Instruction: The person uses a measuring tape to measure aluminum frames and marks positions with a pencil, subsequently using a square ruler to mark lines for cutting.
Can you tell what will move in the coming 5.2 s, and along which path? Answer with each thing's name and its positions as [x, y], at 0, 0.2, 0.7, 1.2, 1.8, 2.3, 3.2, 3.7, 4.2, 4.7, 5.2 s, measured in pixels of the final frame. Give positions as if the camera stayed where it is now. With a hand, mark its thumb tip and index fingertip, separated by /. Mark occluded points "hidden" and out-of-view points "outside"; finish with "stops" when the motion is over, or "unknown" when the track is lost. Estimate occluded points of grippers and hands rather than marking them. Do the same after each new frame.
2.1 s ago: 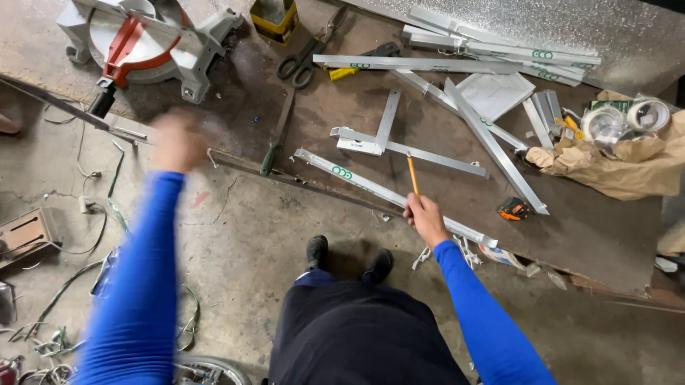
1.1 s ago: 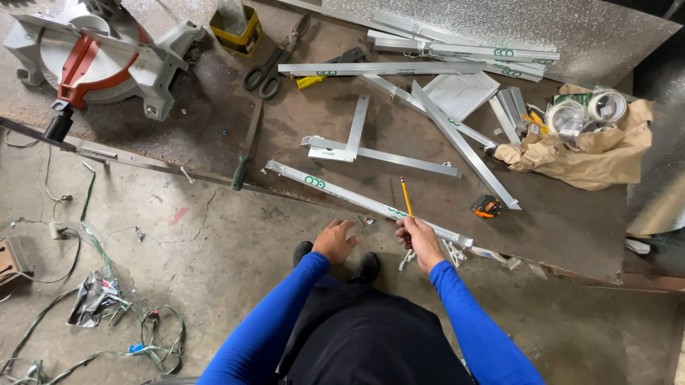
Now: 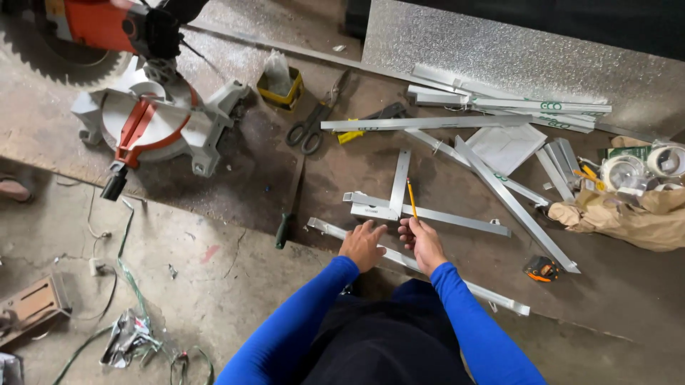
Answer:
yellow pencil: [412, 201] [425, 202] [438, 192] [440, 200] [439, 215] [446, 211] [457, 216] [446, 215] [444, 223] [443, 227] [428, 225]
steel square ruler: [397, 196] [397, 196] [398, 185] [394, 184] [389, 193] [381, 192] [378, 191] [367, 187] [371, 191] [374, 194] [385, 202]
short plain aluminum frame piece: [426, 214] [426, 214] [424, 208] [418, 206] [416, 211] [419, 208] [422, 202] [425, 197] [417, 207] [411, 213] [411, 217]
left hand: [384, 251]/[385, 224] [377, 246]/[378, 219] [381, 228]/[384, 201] [375, 213]/[380, 198] [374, 214]/[373, 207] [370, 216]/[371, 212] [361, 218]/[365, 210] [354, 215]/[356, 205] [357, 221]/[359, 209] [359, 224]/[361, 212] [366, 226]/[370, 218]
right hand: [414, 220]/[402, 224] [422, 218]/[414, 219] [436, 206]/[433, 210] [442, 216]/[450, 203] [444, 228]/[450, 213] [445, 224]/[452, 207] [439, 209]/[435, 206] [433, 209]/[438, 200] [444, 222]/[441, 213] [437, 227]/[440, 215] [418, 226]/[424, 213]

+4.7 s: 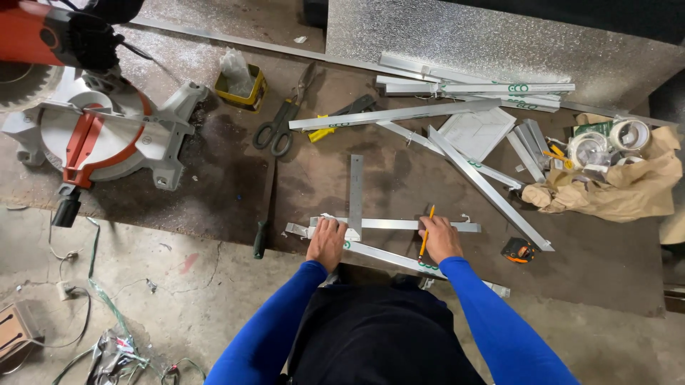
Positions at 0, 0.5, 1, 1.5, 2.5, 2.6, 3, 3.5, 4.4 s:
yellow pencil: [427, 232] [412, 233] [416, 251] [416, 260] [414, 273] [413, 271] [409, 270] [428, 278] [410, 264]
steel square ruler: [354, 209] [365, 215] [389, 237] [392, 249] [387, 250] [387, 250] [383, 247] [361, 239] [359, 230]
left hand: [342, 239]/[343, 226] [350, 241]/[352, 233] [376, 269]/[378, 262] [381, 281]/[383, 269] [370, 281]/[372, 274] [369, 281]/[372, 271] [363, 280]/[368, 265] [351, 272]/[353, 257] [347, 265]/[349, 251]
right hand: [421, 233]/[423, 221] [402, 235]/[407, 220] [405, 254]/[405, 238] [405, 261]/[404, 244] [404, 271]/[405, 257] [404, 270]/[404, 255] [402, 270]/[402, 255] [421, 277]/[422, 262] [403, 265]/[403, 246]

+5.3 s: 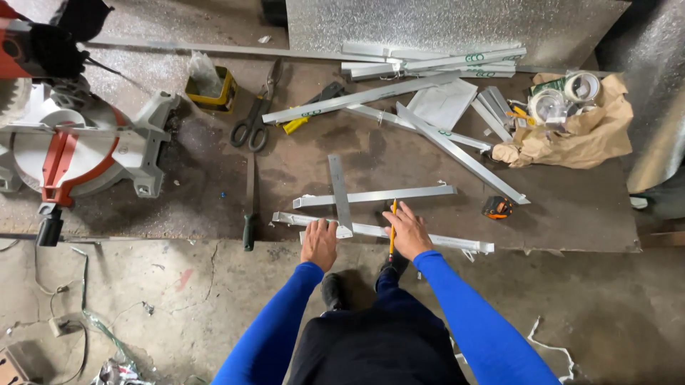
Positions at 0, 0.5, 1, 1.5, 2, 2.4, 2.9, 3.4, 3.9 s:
yellow pencil: [393, 229] [401, 234] [395, 200] stops
steel square ruler: [341, 206] [342, 195] [354, 181] [356, 177] stops
left hand: [334, 238]/[334, 227] [337, 226]/[336, 213] [341, 209]/[350, 196] [347, 204]/[360, 187] stops
right hand: [386, 229]/[385, 213] [396, 235]/[395, 222] [392, 201]/[392, 193] stops

